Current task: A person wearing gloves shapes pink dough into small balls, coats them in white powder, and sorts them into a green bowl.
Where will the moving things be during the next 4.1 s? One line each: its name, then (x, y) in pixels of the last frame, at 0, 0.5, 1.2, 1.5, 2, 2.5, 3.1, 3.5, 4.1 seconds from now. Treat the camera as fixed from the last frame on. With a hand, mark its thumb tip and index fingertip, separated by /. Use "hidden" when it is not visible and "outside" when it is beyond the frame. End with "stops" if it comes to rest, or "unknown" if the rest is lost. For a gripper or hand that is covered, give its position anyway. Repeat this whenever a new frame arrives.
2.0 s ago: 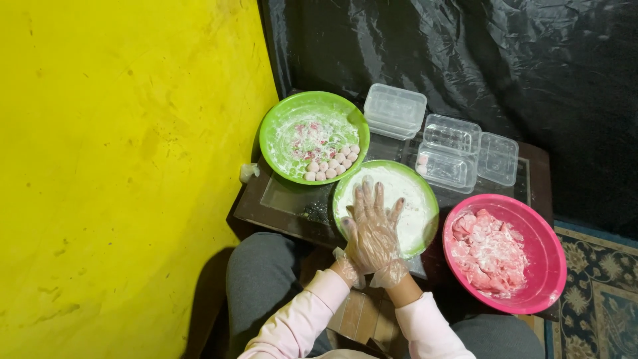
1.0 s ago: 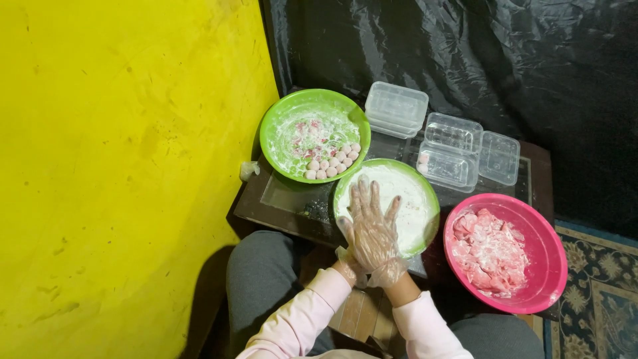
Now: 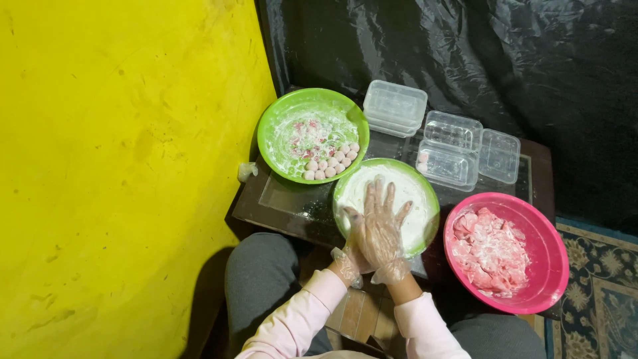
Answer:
small pink dough ball: hidden (375, 218) (384, 209) (359, 198) (351, 194) hidden hidden hidden hidden
left hand: (346, 211)/(367, 184) (376, 195)/(375, 198) (375, 206)/(369, 196) (357, 208)/(363, 199) (335, 204)/(331, 184) (333, 203)/(330, 184) stops
right hand: (361, 208)/(377, 181) (395, 203)/(398, 191) (380, 219)/(389, 207) (376, 231)/(388, 226) (368, 232)/(366, 229) (356, 184)/(356, 179) (359, 211)/(361, 200) (360, 195)/(365, 191) (379, 193)/(380, 191)

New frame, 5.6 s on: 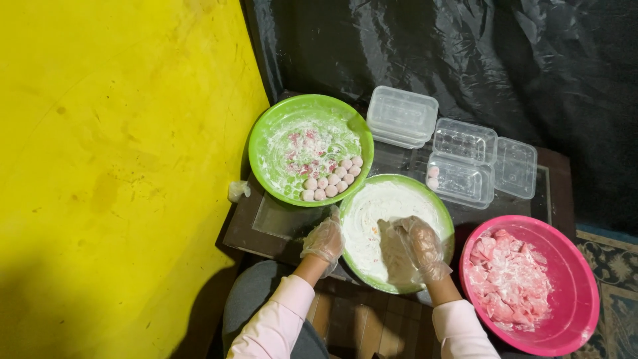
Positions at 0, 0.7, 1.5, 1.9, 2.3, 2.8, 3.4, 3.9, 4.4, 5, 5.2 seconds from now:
strip of pink dough: hidden hidden hidden hidden hidden hidden hidden hidden (499, 252) (511, 258) (508, 257)
left hand: (336, 233)/(333, 211) (340, 237)/(331, 213) (341, 235)/(332, 204) (340, 234)/(330, 203) (340, 235)/(330, 204) (342, 235)/(330, 203) (344, 237)/(336, 206) (380, 234)/(372, 220) (501, 284)/(493, 270) (514, 241)/(522, 259) (502, 242)/(505, 253)
right hand: (395, 231)/(396, 225) (393, 231)/(391, 218) (402, 215)/(402, 205) (443, 167)/(448, 157) (444, 148)/(436, 150) (444, 155)/(441, 163) (408, 199)/(411, 207) (486, 254)/(500, 239) (488, 250)/(503, 259) (509, 259)/(506, 256) (507, 262)/(504, 261)

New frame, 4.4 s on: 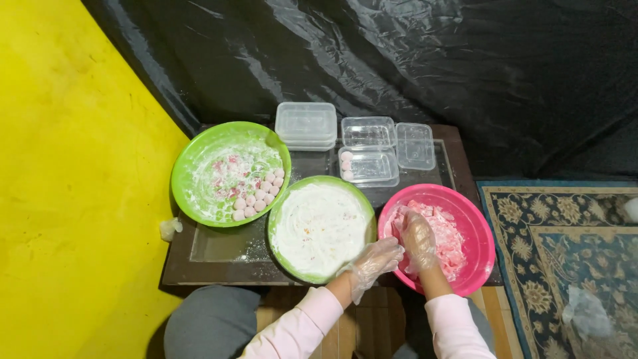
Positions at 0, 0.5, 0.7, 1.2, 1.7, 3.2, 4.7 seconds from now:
strip of pink dough: (399, 222) (408, 225) (408, 225) (403, 228) (404, 225) (396, 221) (343, 258)
left hand: (398, 249)/(396, 239) (405, 209)/(415, 223) (401, 214)/(407, 223) (404, 216)/(406, 223) (401, 214)/(415, 223) (397, 223)/(399, 227) (334, 277)/(343, 267)
right hand: (390, 223)/(404, 227) (406, 226)/(406, 224) (405, 229)/(404, 229) (400, 236)/(403, 220) (400, 227)/(404, 226) (398, 225)/(396, 218) (355, 232)/(346, 236)

